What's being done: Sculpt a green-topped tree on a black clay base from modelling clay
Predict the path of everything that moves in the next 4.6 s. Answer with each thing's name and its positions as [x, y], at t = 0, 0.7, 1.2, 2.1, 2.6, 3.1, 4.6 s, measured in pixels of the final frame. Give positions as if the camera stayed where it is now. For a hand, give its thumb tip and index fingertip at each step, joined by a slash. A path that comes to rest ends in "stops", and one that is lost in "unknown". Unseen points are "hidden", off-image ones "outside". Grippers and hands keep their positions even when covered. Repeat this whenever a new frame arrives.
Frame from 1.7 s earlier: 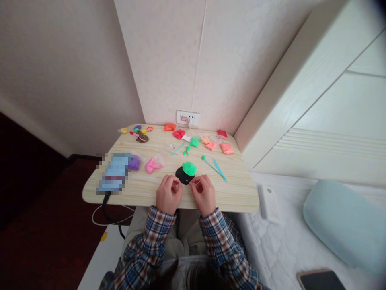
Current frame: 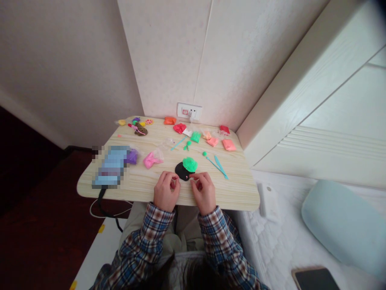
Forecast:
left hand: [176, 180]/[179, 180] [176, 180]/[179, 180] [177, 180]/[180, 180] [178, 180]/[180, 181] [177, 181]/[181, 180] [173, 183]/[178, 179] [178, 190]/[180, 185]
right hand: [194, 181]/[189, 177] [193, 190]/[187, 177] [193, 189]/[187, 177] [192, 185]/[186, 178] [187, 181]/[184, 181] [192, 182]/[186, 180] [194, 182]/[187, 180]

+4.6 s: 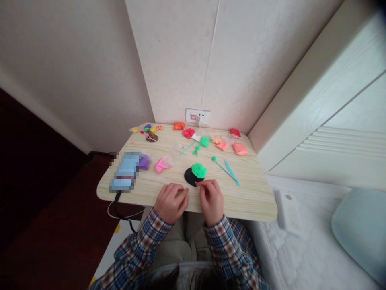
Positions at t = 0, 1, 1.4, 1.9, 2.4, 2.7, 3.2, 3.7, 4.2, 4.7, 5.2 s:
left hand: [187, 196]/[189, 191] [186, 196]/[189, 192] [185, 185]/[186, 188] [185, 185]/[182, 192] [185, 185]/[186, 189] [183, 183]/[186, 185] [183, 182]/[188, 183] [184, 183]/[184, 188] [183, 184]/[186, 186] [182, 186]/[183, 188] [179, 183]/[181, 187]
right hand: [204, 188]/[196, 186] [203, 189]/[196, 187] [202, 188]/[195, 187] [202, 188]/[196, 187] [202, 188]/[196, 187] [202, 188]/[195, 186] [217, 182]/[211, 181] [216, 183]/[210, 183] stops

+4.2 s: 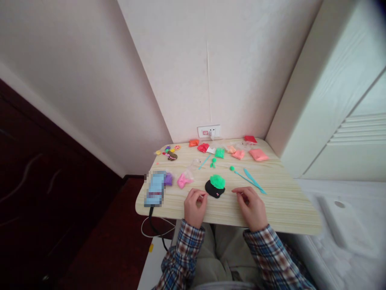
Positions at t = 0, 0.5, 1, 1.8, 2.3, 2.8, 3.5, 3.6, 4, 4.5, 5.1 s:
left hand: [205, 195]/[208, 197] [204, 198]/[206, 199] [201, 194]/[203, 198] [214, 197]/[216, 196] [215, 195]/[218, 194] stops
right hand: [238, 194]/[232, 193] [236, 195]/[231, 195] [236, 195]/[231, 195] [237, 194]/[231, 195] [237, 193]/[232, 194] [226, 197]/[221, 194] [227, 197]/[221, 193] [230, 196]/[223, 193] [230, 196]/[224, 194] [230, 196]/[224, 195] [228, 197]/[220, 193]

